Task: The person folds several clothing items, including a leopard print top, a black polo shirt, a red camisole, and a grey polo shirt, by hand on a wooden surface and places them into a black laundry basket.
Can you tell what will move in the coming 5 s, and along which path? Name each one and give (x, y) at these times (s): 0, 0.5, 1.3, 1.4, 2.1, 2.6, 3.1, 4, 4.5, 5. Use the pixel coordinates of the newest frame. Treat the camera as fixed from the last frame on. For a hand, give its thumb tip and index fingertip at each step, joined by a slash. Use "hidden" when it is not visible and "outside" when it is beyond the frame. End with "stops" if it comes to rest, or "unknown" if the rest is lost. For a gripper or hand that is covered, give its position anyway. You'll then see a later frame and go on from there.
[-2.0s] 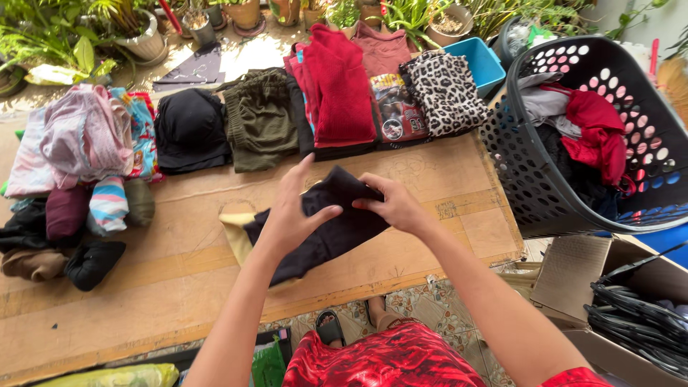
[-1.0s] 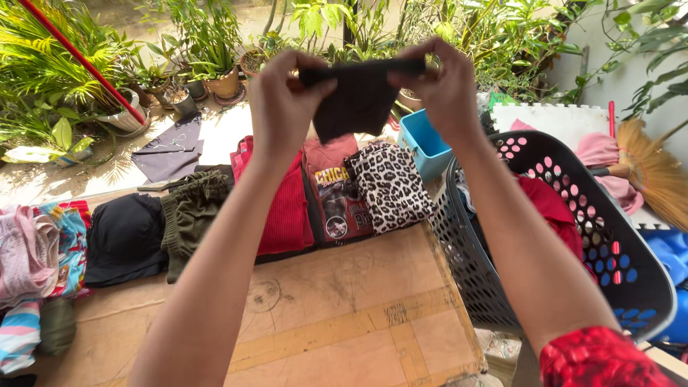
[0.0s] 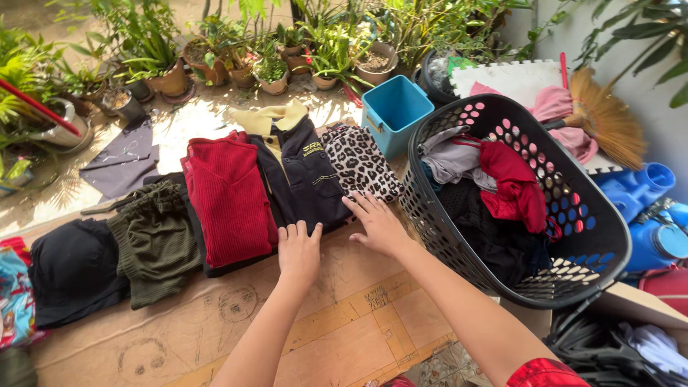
red lace camisole: (513, 185) (513, 185) (496, 163) (480, 163) (329, 295) (329, 293) (335, 291) (341, 331) (332, 311) (297, 303)
left hand: (316, 253)/(317, 224) (418, 246)/(416, 218) (491, 208)/(471, 159) (468, 203)/(453, 168) (301, 346)/(284, 323) (301, 345)/(274, 336) (303, 335)/(300, 326) (312, 338)/(287, 338) (296, 349)/(287, 336) (215, 318)/(240, 298)
right hand: (351, 239)/(344, 198) (446, 226)/(445, 218) (518, 153)/(527, 137) (518, 140)/(522, 118) (379, 241)/(370, 216) (354, 343)/(353, 331) (361, 282)/(360, 279) (358, 293)/(360, 268) (354, 263)/(339, 269) (365, 220)/(350, 232)

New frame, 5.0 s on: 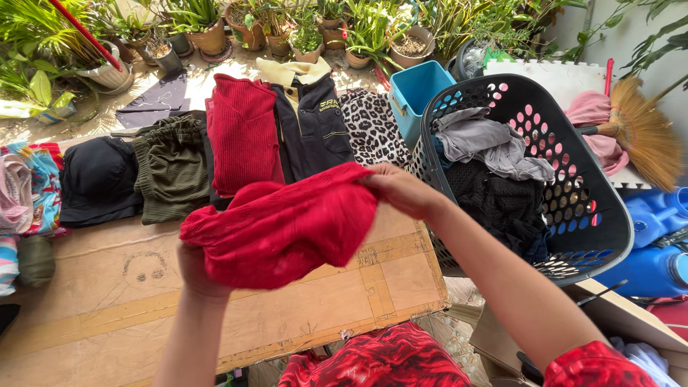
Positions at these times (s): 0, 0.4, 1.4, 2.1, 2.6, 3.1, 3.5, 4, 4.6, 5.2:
red lace camisole: (282, 229) (326, 225) (290, 216) (270, 151) (268, 217) (301, 254) (308, 251) (295, 247) (294, 203) (288, 180)
left hand: (206, 221)/(231, 210) (263, 267)/(274, 264) (221, 249)/(218, 227) (203, 191)/(191, 185) (138, 200)/(136, 167) (360, 207)/(376, 185) (311, 310)/(297, 283) (241, 285)/(248, 274) (211, 201)/(203, 183) (184, 162)/(191, 153)
right hand: (360, 169)/(344, 179) (361, 178)/(354, 193) (385, 169)/(377, 167) (364, 91)/(372, 85) (345, 136)/(354, 152) (370, 260)/(367, 269) (391, 245)/(383, 251) (371, 233)/(362, 233) (403, 131)/(389, 137) (418, 114)/(418, 115)

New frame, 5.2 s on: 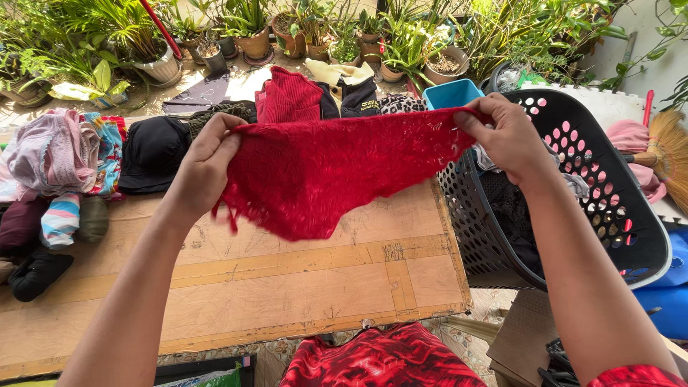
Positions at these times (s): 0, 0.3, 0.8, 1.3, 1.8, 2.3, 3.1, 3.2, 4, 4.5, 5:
red lace camisole: (333, 167) (338, 187) (353, 225) (326, 243) (370, 213) (387, 216) (372, 191) (376, 205) (372, 229) (324, 205) (349, 227)
left hand: (249, 140)/(253, 133) (270, 187)/(264, 166) (282, 239)/(289, 220) (247, 210)/(254, 210) (330, 248)/(333, 236) (325, 231)/(363, 226) (282, 178)/(298, 175) (301, 197)/(307, 188) (364, 208)/(362, 181) (260, 182)/(264, 173) (278, 269)/(298, 268)
right hand: (458, 117)/(458, 119) (455, 117)/(450, 125) (409, 229)/(407, 215) (339, 196)/(324, 207) (402, 170)/(378, 179) (416, 166)/(387, 176) (460, 163)/(442, 163) (450, 165)/(435, 162) (374, 208)/(371, 186) (416, 186)/(412, 183) (453, 251)/(432, 249)

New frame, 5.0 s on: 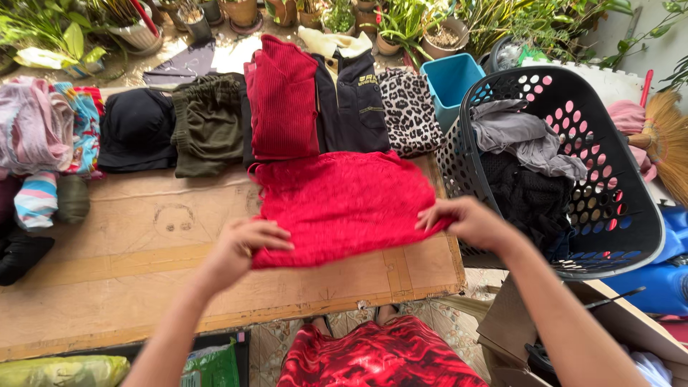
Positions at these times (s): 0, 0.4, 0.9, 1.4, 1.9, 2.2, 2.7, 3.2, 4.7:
red lace camisole: (344, 206) (344, 251) (343, 227) (339, 229) (295, 205) (293, 195) (256, 209) (216, 224) (242, 225)
left hand: (270, 250)/(291, 248) (280, 303)/(300, 292) (292, 234)/(275, 219) (298, 233)/(268, 224) (251, 184)/(245, 162) (285, 194)/(280, 160) (215, 208)/(214, 180) (197, 257)/(202, 243) (225, 241)/(206, 239)
right hand: (449, 231)/(429, 229) (435, 276)/(424, 272) (406, 205)/(403, 204) (382, 201)/(376, 185) (384, 231)/(388, 222) (344, 227)/(341, 174) (246, 185)/(242, 166) (249, 250)/(229, 243) (250, 222)/(278, 213)

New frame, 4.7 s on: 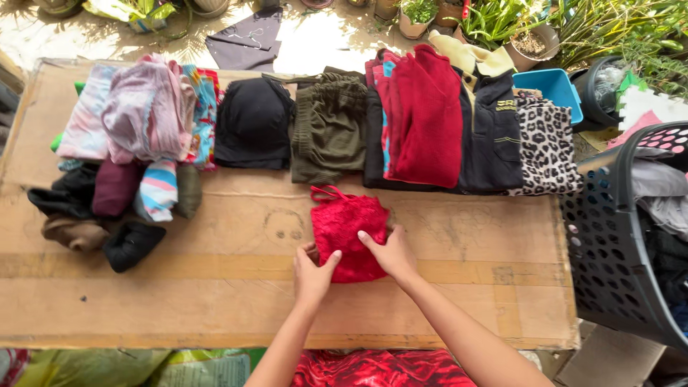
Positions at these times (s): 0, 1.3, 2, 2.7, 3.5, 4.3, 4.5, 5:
red lace camisole: (349, 234) (275, 122) stops
grey polo shirt: (661, 193) (661, 193) (661, 193) (659, 200) (685, 220) (328, 258) (378, 286) (365, 282)
left hand: (336, 250)/(314, 242) (283, 158)/(261, 133) (527, 199)/(525, 177) (650, 260)/(650, 238) (588, 226)/(587, 205) (188, 217)/(228, 217) (215, 230)/(242, 242) (432, 318)/(426, 300)
right hand: (362, 236)/(386, 229) (295, 154)/(307, 125) (548, 195)/(550, 184) (642, 246)/(649, 235) outside (500, 283)/(493, 279) (544, 270)/(530, 269) (460, 290)/(465, 277)

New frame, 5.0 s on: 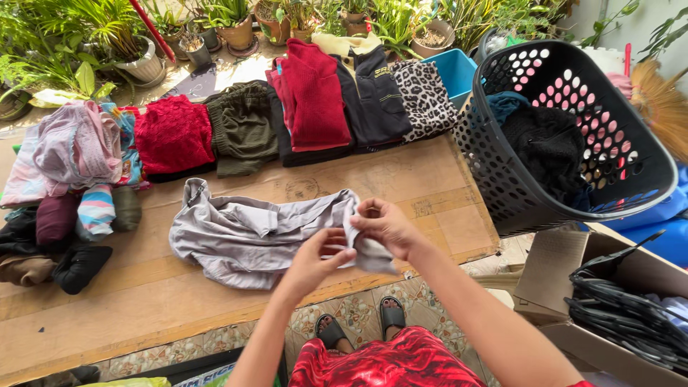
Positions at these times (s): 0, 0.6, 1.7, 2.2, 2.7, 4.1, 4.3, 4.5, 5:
grey polo shirt: (274, 234) (295, 241) (272, 245) (296, 242) (318, 240) (344, 228) (352, 216) (354, 215) (360, 218)
left hand: (345, 249)/(341, 239) (339, 234)/(341, 235) (319, 267)/(325, 267) (241, 267)/(256, 253) (343, 235)/(293, 195) (318, 218)/(304, 190) (280, 211)/(272, 196) (271, 207)/(275, 202) (290, 188)/(349, 185)
right hand: (358, 217)/(363, 208) (373, 235)/(373, 226) (328, 269)/(329, 265) (408, 188)/(391, 194) (379, 175)/(358, 178) (361, 211)/(348, 204) (375, 166)/(354, 172) (394, 147)/(373, 161) (374, 199)/(375, 195)

